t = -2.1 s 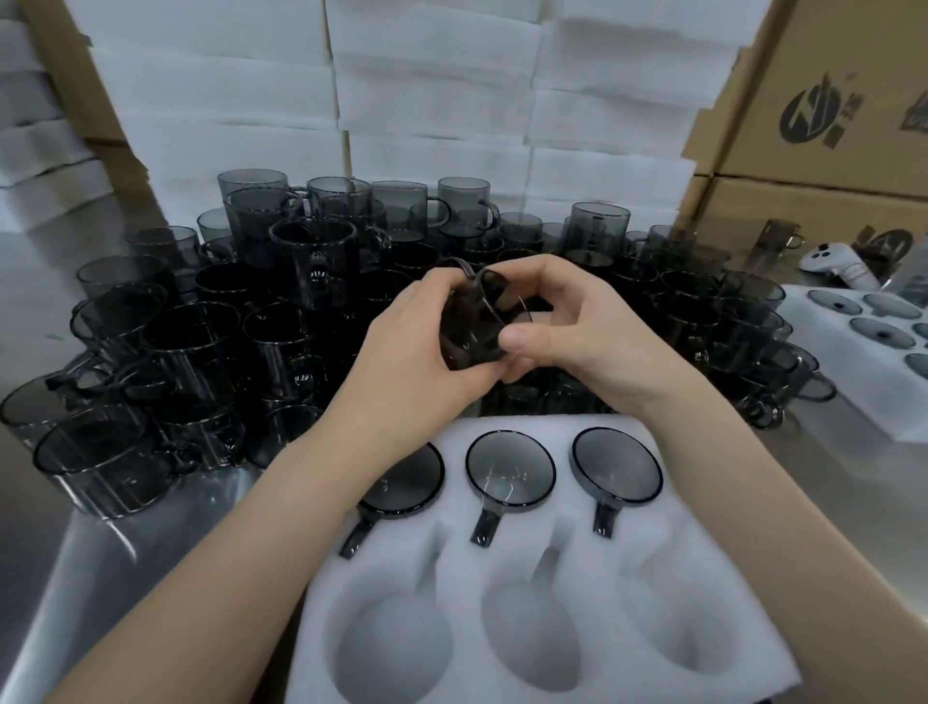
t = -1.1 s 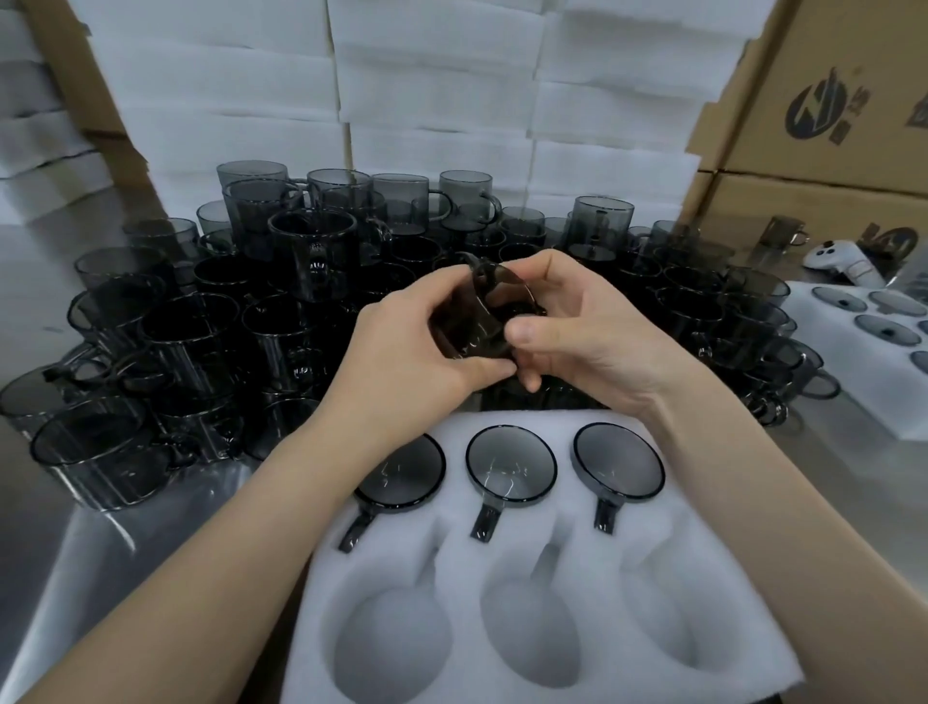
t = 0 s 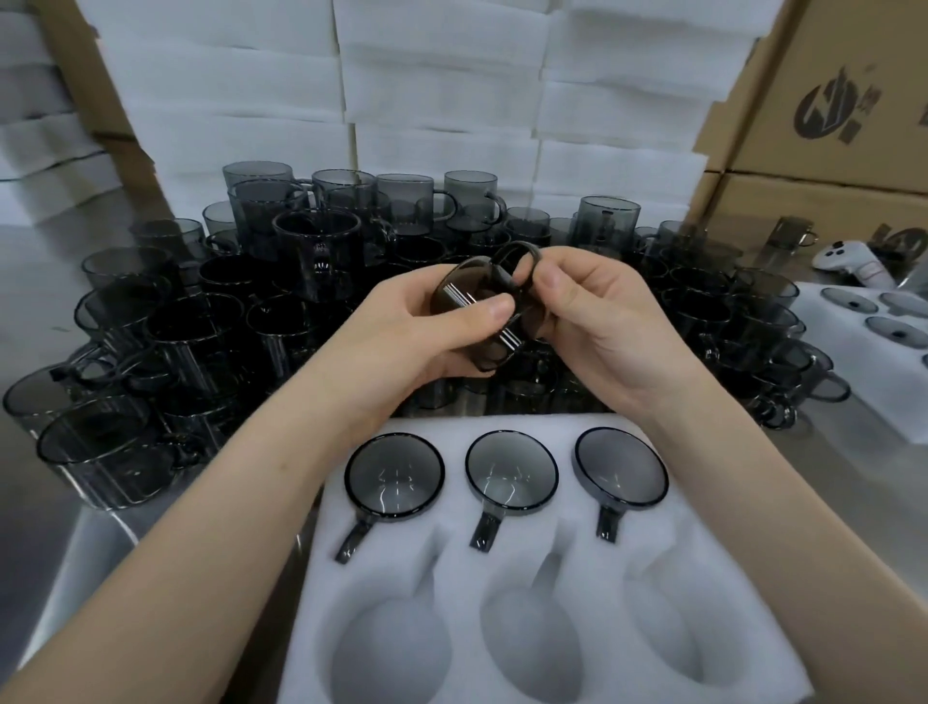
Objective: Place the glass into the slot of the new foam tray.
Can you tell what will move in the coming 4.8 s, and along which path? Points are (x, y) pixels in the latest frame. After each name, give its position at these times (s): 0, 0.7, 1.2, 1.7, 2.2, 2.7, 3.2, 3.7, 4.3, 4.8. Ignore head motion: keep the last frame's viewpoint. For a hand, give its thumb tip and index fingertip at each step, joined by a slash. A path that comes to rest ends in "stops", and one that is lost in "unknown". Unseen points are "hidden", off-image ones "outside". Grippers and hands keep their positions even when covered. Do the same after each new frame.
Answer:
smoky gray glass mug: (483, 311) (484, 302) (471, 275) (485, 290) (508, 316) (495, 303) (500, 290) (494, 303) (534, 302) (517, 295)
left hand: (501, 309)/(517, 289) (511, 343)/(499, 228) (507, 326)/(478, 207) (496, 336)/(492, 228) (513, 361)/(525, 248) (515, 354)/(497, 232) (537, 330)/(487, 211) (525, 330)/(517, 242) (530, 360)/(531, 234) (557, 359)/(529, 242)
right hand: (530, 268)/(511, 281) (519, 249)/(554, 331) (545, 259)/(516, 289) (496, 303)/(491, 237) (516, 255)/(542, 291) (502, 312)/(508, 275) (547, 246)/(497, 254) (515, 261)/(478, 255) (550, 238)/(503, 260) (540, 236)/(476, 272)

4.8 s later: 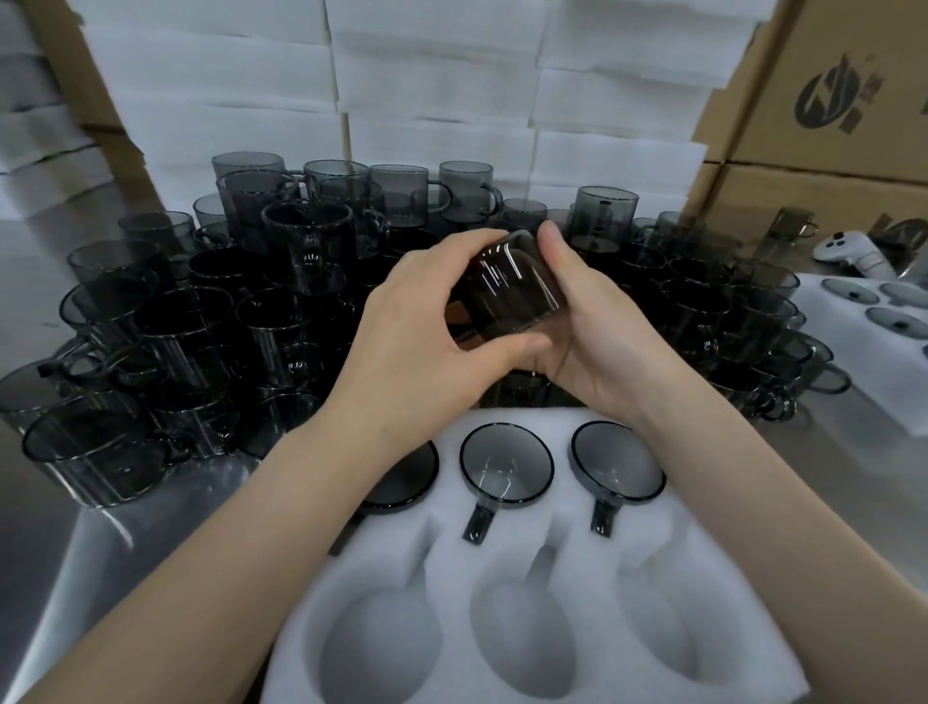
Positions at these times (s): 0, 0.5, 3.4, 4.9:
smoky gray glass mug: (512, 286) (530, 291) hidden hidden
left hand: (552, 351)/(524, 232) (515, 358)/(537, 231) (433, 241)/(485, 285) (448, 260)/(489, 295)

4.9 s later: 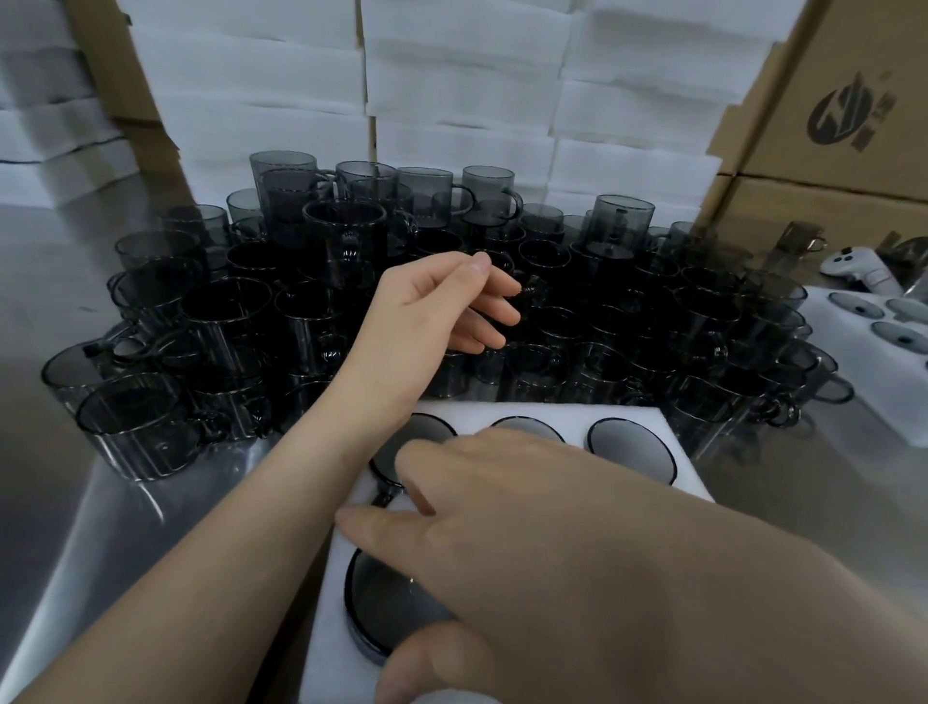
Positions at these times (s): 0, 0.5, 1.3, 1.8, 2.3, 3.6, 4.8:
smoky gray glass mug: hidden hidden (519, 378) (520, 349) (491, 300) (516, 302) (519, 293)
left hand: (477, 260)/(514, 295) (482, 265)/(516, 301) (514, 347)/(513, 369) (551, 371)/(511, 300) (506, 348)/(502, 265) (543, 347)/(535, 252) (532, 330)/(518, 227)

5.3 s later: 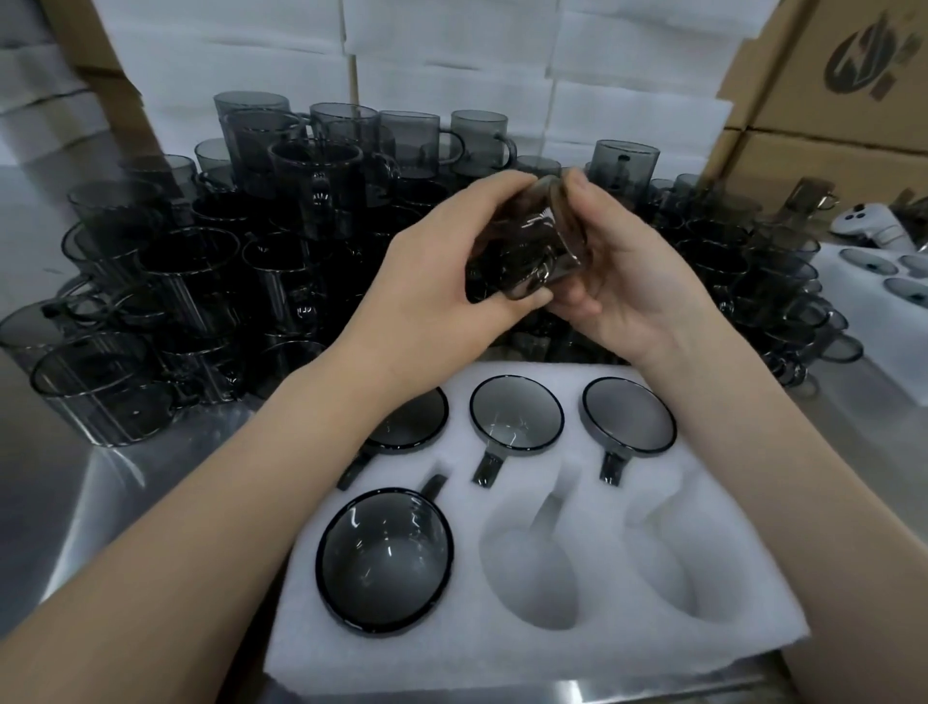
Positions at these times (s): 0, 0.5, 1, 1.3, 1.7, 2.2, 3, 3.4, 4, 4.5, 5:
smoky gray glass mug: (529, 240) (510, 232) (510, 235) (508, 248) (509, 252) (513, 253) (516, 231) (538, 252) (520, 241) (521, 273) (509, 240)
left hand: (545, 291)/(538, 185) (533, 283)/(521, 179) (505, 286)/(507, 168) (524, 300)/(497, 159) (514, 310)/(497, 171) (531, 296)/(514, 169) (555, 290)/(510, 151) (542, 319)/(548, 180) (542, 310)/(534, 163) (489, 303)/(553, 199) (509, 286)/(523, 188)
right hand: (560, 177)/(524, 204) (543, 226)/(526, 201) (555, 169)/(520, 196) (494, 244)/(521, 216) (461, 268)/(484, 220) (520, 197)/(517, 218) (538, 176)/(470, 203) (541, 176)/(488, 189) (535, 183)/(495, 216) (530, 219)/(509, 240) (552, 179)/(565, 231)

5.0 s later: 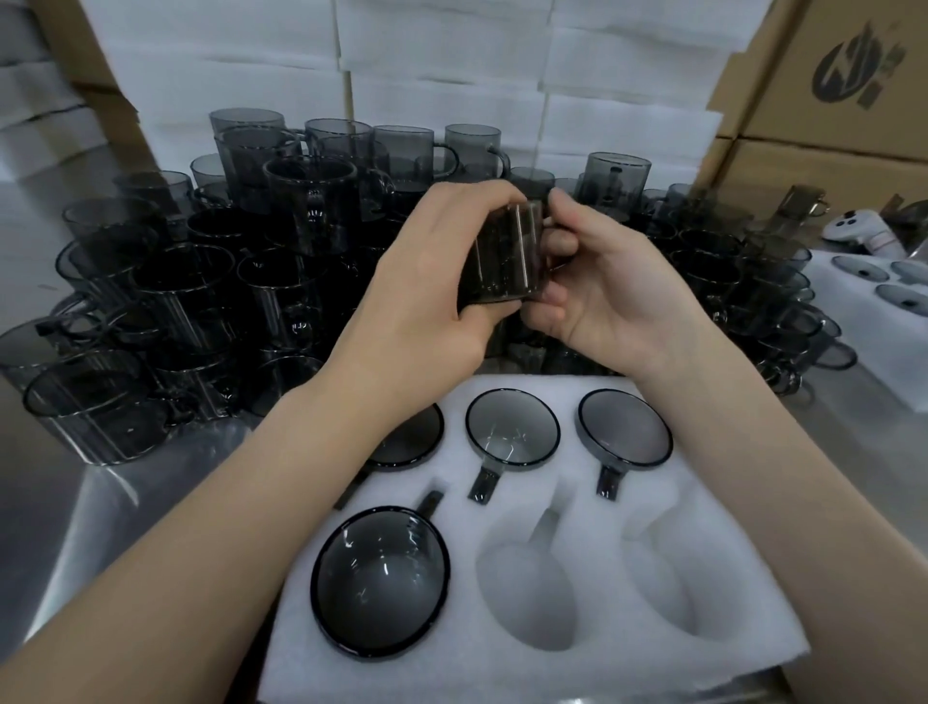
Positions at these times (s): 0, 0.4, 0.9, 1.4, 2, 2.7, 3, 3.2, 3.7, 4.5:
smoky gray glass mug: (503, 254) (487, 212) (496, 221) (497, 250) (494, 246) (556, 502) (571, 531) (561, 552) (543, 572) (543, 572)
left hand: (503, 300)/(515, 203) (512, 256)/(465, 180) (518, 282)/(495, 152) (482, 298)/(516, 170) (510, 288)/(502, 162) (415, 290)/(481, 217) (421, 294)/(494, 239) (420, 298)/(496, 250) (422, 298)/(498, 250) (448, 291)/(505, 273)
right hand: (545, 194)/(558, 245) (563, 193)/(539, 197) (573, 158)/(547, 217) (538, 188)/(549, 231) (540, 195)/(512, 187) (564, 597)/(518, 571) (457, 504)/(471, 524) (433, 529)/(453, 556) (389, 501)/(388, 443) (538, 289)/(512, 318)

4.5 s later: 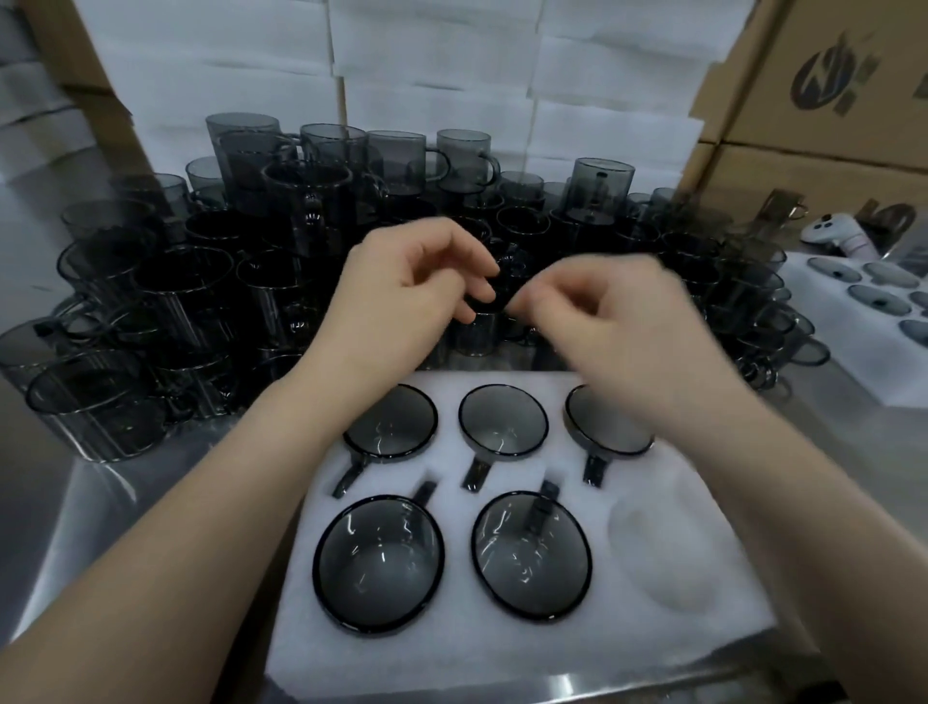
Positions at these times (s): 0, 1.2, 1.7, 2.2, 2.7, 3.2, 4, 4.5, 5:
smoky gray glass mug: hidden (462, 274) (484, 294) (482, 273) (481, 286) (479, 256) (449, 244) (459, 253) (460, 251)
left hand: (441, 291)/(495, 274) (512, 309)/(474, 257) (521, 349)/(498, 271) (536, 320)/(493, 246) (540, 332)/(492, 264) (518, 291)/(479, 212) (481, 245)/(446, 195) (504, 276)/(452, 213) (517, 287)/(453, 196)
right hand: (527, 289)/(502, 317) (465, 271)/(468, 230) (479, 290)/(508, 274) (523, 249)/(501, 242) (483, 284)/(501, 266) (515, 221)/(502, 268) (516, 243)/(489, 271) (529, 213)/(526, 282) (532, 209)/(519, 291)

